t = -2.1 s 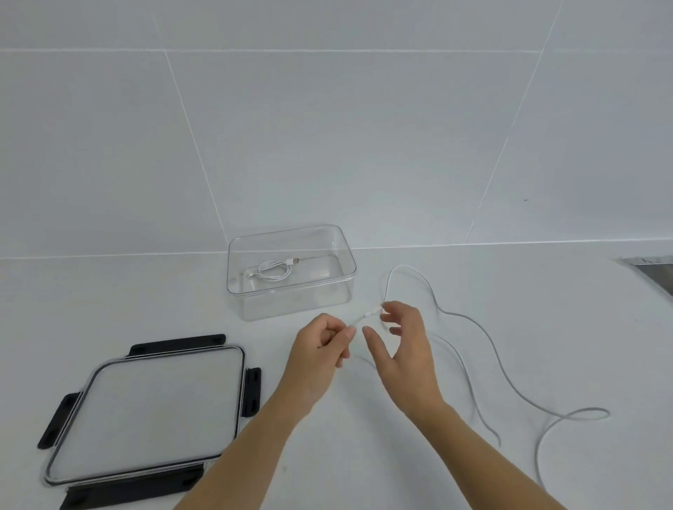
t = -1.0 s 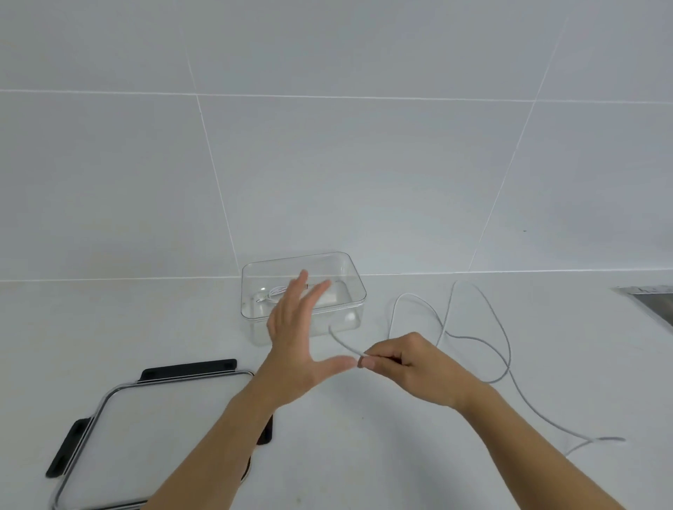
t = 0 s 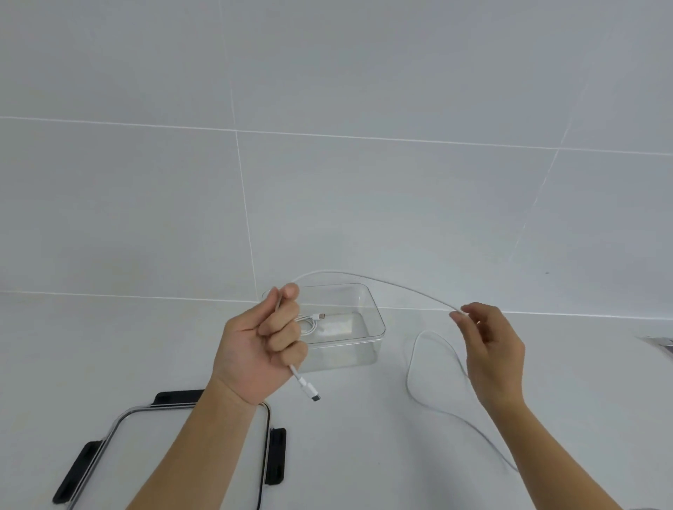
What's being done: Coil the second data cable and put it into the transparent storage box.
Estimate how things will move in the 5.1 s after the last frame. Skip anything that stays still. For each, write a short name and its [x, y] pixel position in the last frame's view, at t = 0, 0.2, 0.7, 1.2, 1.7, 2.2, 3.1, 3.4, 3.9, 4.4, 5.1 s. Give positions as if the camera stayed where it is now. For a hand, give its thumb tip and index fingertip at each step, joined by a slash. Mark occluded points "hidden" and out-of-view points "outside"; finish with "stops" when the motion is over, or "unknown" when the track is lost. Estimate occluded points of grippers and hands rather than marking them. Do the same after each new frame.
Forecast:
long white data cable: [421, 293] [406, 307] [344, 395] [492, 302] [439, 279] [421, 258] [354, 364] [335, 357] [366, 306] [375, 291] [319, 276]
left hand: [294, 295]/[319, 294] [292, 290]/[320, 281] [328, 314]/[345, 319] [360, 316]/[363, 362] [328, 288]/[317, 311] [317, 260]/[318, 273] [314, 257]/[305, 267] [339, 280]/[343, 295] [370, 297]/[369, 328] [367, 329]/[348, 355] [294, 253]/[285, 271]
right hand: [454, 312]/[453, 313] [427, 319]/[425, 317] [368, 386]/[371, 395] [372, 316]/[392, 319] [444, 275]/[442, 284] [435, 268]/[396, 276] [384, 374]/[370, 373] [357, 345]/[354, 350] [379, 281]/[393, 287] [394, 260]/[405, 268] [396, 319]/[394, 322]

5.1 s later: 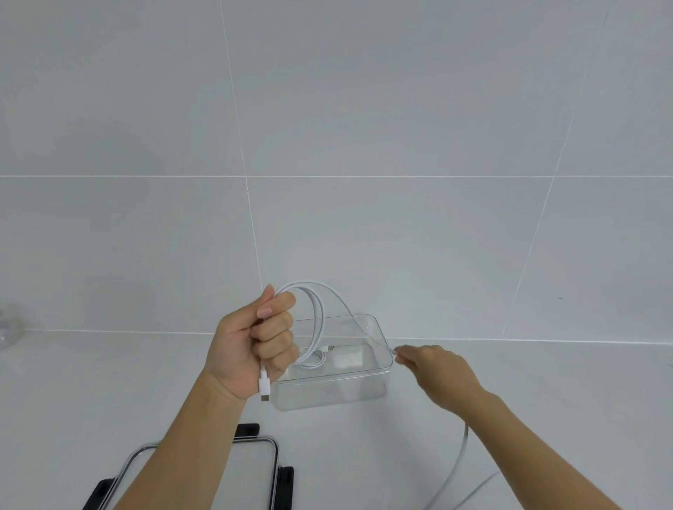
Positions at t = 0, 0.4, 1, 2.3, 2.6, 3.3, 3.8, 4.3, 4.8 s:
long white data cable: [320, 310] [307, 345] [312, 402] [321, 315] [306, 310] [297, 310] [289, 344] [303, 337] [330, 325]
left hand: [292, 289]/[282, 308] [286, 291]/[299, 303] [338, 359]/[327, 389] [296, 284]/[311, 293] [279, 280]/[293, 284] [256, 273]/[259, 285] [303, 311]/[304, 328] [290, 312]/[290, 324] [310, 293]/[308, 307]
right hand: [400, 350]/[399, 353] [354, 452]/[354, 445] [338, 400]/[333, 414] [344, 346]/[340, 323] [375, 330]/[372, 324] [350, 414]/[362, 417] [318, 404]/[347, 410] [398, 335]/[428, 288] [359, 313]/[350, 304]

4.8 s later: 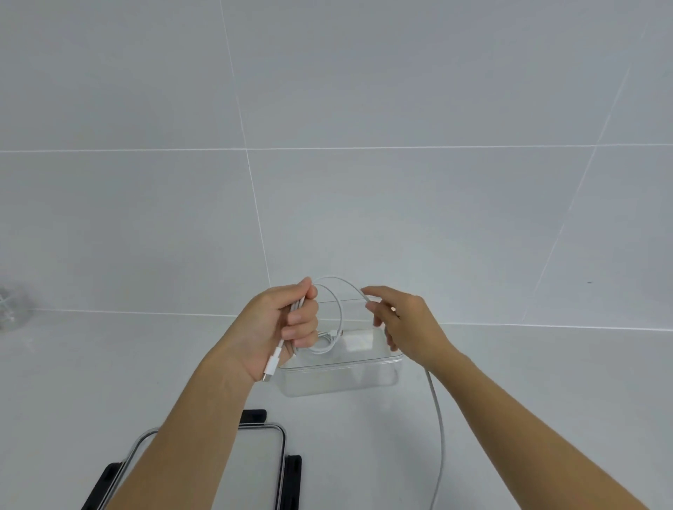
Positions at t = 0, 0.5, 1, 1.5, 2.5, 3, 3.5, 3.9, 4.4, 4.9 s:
long white data cable: [339, 315] [315, 299] [298, 344] [328, 353] [347, 288] [306, 274] [307, 338] [338, 339] [368, 360] [352, 335]
left hand: [316, 282]/[314, 298] [275, 262]/[267, 271] [319, 305]/[321, 320] [352, 328]/[340, 355] [315, 244]/[316, 261] [269, 235]/[270, 247] [327, 294]/[329, 313] [355, 312]/[345, 341] [362, 322]/[354, 363] [317, 292]/[318, 321]
right hand: [371, 301]/[360, 291] [366, 336]/[361, 330] [316, 402]/[336, 404] [336, 344]/[373, 344] [445, 259]/[442, 265] [404, 324]/[399, 332] [352, 372]/[366, 377] [344, 328]/[360, 312] [355, 331]/[388, 341] [380, 356]/[377, 362]

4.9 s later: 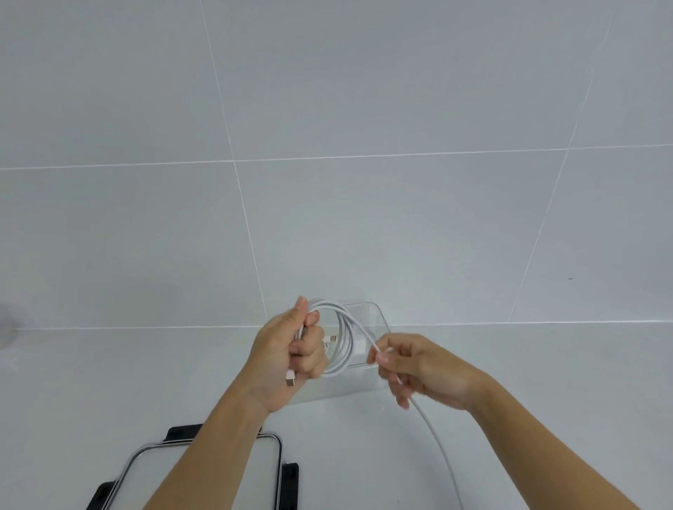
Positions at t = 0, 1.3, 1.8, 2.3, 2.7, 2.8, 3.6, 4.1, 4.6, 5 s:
long white data cable: [343, 339] [343, 353] [352, 349] [318, 318] [297, 336] [296, 342] [341, 370] [344, 364] [336, 345] [314, 344]
left hand: [306, 297]/[309, 326] [342, 320]/[342, 347] [333, 310]/[333, 340] [275, 277]/[282, 299] [273, 290]/[275, 310] [278, 296]/[278, 315] [349, 333]/[354, 361] [332, 320]/[325, 357] [307, 309]/[314, 336] [281, 308]/[290, 335]
right hand: [371, 358]/[369, 364] [353, 319]/[355, 325] [375, 294]/[375, 303] [400, 326]/[400, 336] [370, 431]/[385, 423] [360, 434]/[379, 429] [338, 341]/[349, 348] [398, 290]/[399, 298] [395, 350]/[382, 345] [364, 395]/[363, 384]

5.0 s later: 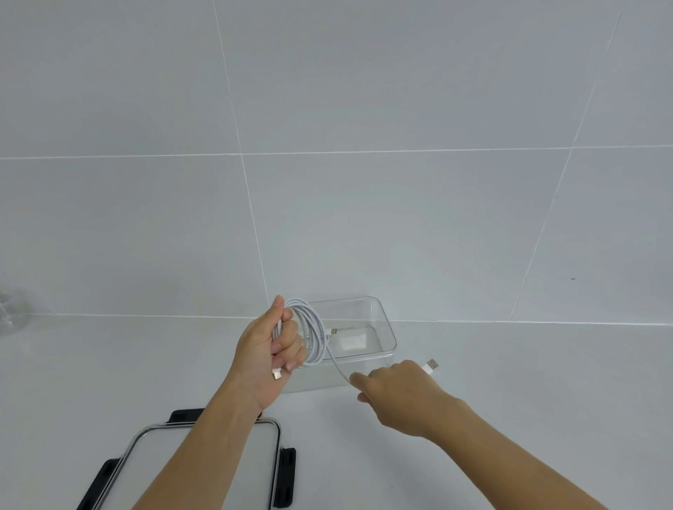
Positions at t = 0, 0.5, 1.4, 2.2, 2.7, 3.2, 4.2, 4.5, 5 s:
long white data cable: [313, 331] [332, 346] [335, 356] [335, 345] [292, 331] [318, 341] [339, 358] stops
left hand: [283, 295]/[290, 320] [299, 312]/[285, 339] [323, 323]/[309, 347] [321, 313]/[309, 338] [240, 285]/[260, 322] [290, 305]/[290, 331] [312, 322]/[310, 351] [311, 324]/[313, 351] [308, 327]/[308, 356]
right hand: [361, 383]/[361, 373] [395, 335]/[402, 355] [351, 324]/[349, 343] [335, 369]/[325, 378] [406, 358]/[405, 378] [406, 381]/[403, 388] [346, 342]/[341, 346] [351, 359]/[334, 352] [339, 376]/[338, 376]

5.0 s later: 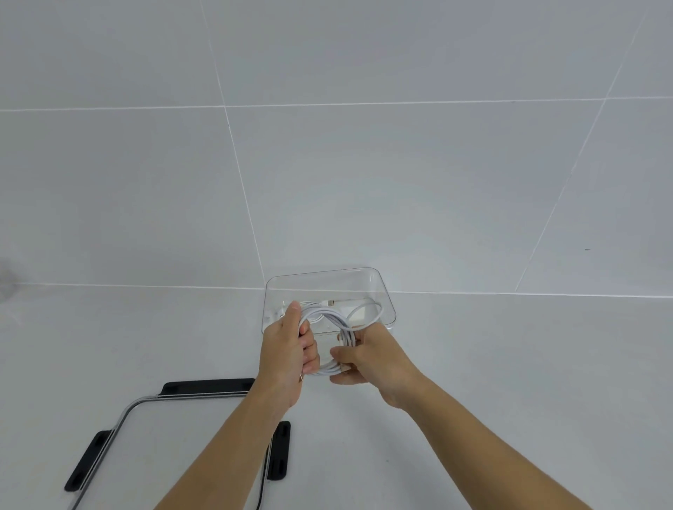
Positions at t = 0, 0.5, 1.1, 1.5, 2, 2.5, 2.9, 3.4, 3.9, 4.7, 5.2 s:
long white data cable: [334, 334] [287, 319] [338, 334] [336, 333] [334, 328] [347, 331] [354, 336] [356, 342] [353, 350] [360, 357] [358, 354]
left hand: [301, 302]/[301, 333] [240, 290]/[248, 312] [302, 294]/[305, 328] [298, 299]/[303, 329] [288, 289]/[296, 321] [306, 289]/[313, 327] [321, 303]/[340, 334] [328, 317]/[346, 350] [315, 346]/[323, 354] [336, 354]/[338, 365] [356, 368]/[343, 345]
right hand: [334, 353]/[334, 352] [348, 391]/[346, 402] [361, 426]/[328, 366] [348, 338]/[351, 358] [355, 386]/[356, 401] [333, 379]/[327, 343] [353, 343]/[356, 353] [371, 354]/[366, 348] [376, 358]/[369, 353] [388, 359]/[377, 359] [385, 360]/[378, 359]

